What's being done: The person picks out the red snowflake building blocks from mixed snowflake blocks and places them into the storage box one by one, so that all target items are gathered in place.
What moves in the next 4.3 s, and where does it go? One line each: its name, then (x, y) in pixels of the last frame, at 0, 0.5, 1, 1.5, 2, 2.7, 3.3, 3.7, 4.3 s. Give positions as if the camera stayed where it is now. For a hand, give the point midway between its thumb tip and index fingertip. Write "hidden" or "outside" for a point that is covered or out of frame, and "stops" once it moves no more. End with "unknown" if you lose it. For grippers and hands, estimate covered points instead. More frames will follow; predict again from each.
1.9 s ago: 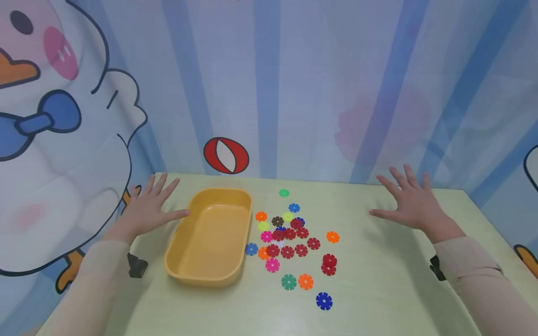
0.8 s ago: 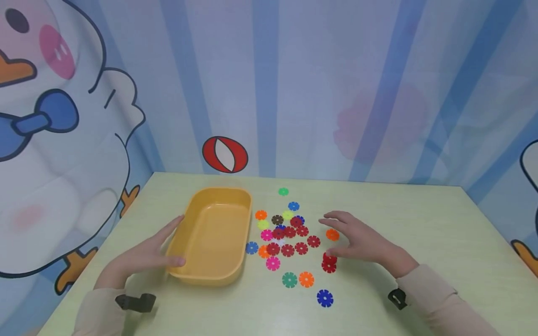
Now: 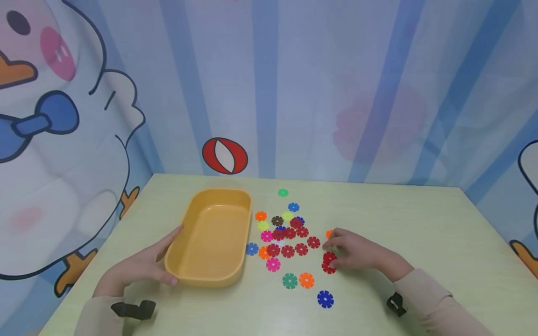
red snowflake block: (330, 259) (330, 258) (330, 255) (328, 248) (298, 234) (245, 236) (206, 239) (194, 245) (192, 257)
right hand: (321, 251) (322, 253) (323, 253) (321, 241) (295, 227) (245, 229) (210, 232) (198, 237) (196, 249)

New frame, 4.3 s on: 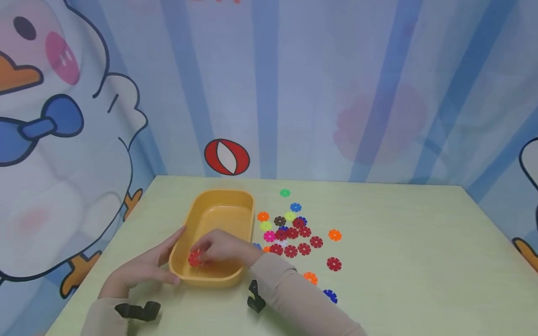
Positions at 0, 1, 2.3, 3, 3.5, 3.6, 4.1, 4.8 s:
red snowflake block: (196, 258) (197, 268) stops
right hand: (199, 250) (204, 256) (259, 225) (308, 244) (319, 253) (320, 254) (324, 256) (325, 257)

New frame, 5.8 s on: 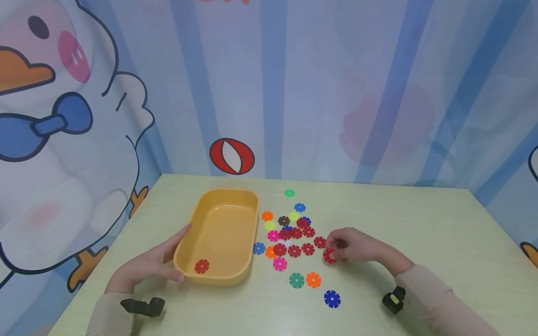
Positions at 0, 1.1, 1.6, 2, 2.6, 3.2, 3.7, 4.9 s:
red snowflake block: (330, 256) (266, 233) (235, 233) (215, 233) (197, 237) (197, 243) (202, 248) (206, 253)
right hand: (324, 248) (264, 226) (236, 227) (219, 227) (200, 230) (201, 235) (207, 239) (212, 240)

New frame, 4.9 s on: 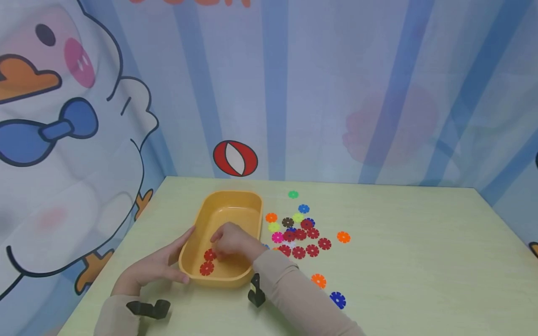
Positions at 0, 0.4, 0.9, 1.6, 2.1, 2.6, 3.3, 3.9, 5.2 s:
red snowflake block: (285, 251) (285, 251) (285, 251) (285, 251) (285, 251) (284, 250) (285, 248) (286, 250) (246, 238)
right hand: (216, 242) (223, 228) (252, 227) (277, 239) (280, 242) (279, 246) (280, 247) (281, 245) (246, 230)

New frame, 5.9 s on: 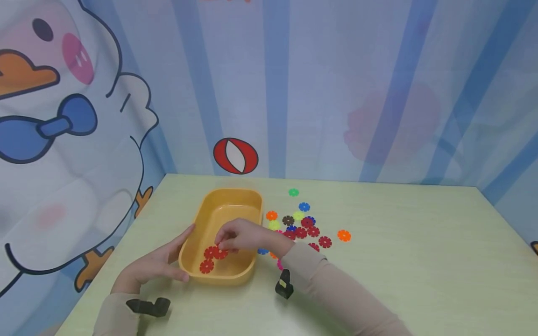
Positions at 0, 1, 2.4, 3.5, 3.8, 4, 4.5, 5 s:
red snowflake block: (220, 252) (219, 267) stops
right hand: (221, 241) (220, 254) (234, 235) (290, 241) (293, 243) stops

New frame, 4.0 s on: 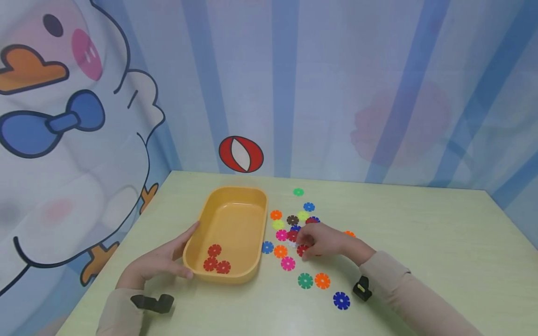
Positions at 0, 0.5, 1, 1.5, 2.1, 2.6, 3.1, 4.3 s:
red snowflake block: (303, 250) (303, 250) (304, 249) (303, 250) (287, 234) (254, 231) (230, 239) (223, 253)
right hand: (296, 245) (297, 247) (297, 247) (298, 243) (282, 228) (253, 224) (232, 231) (224, 243)

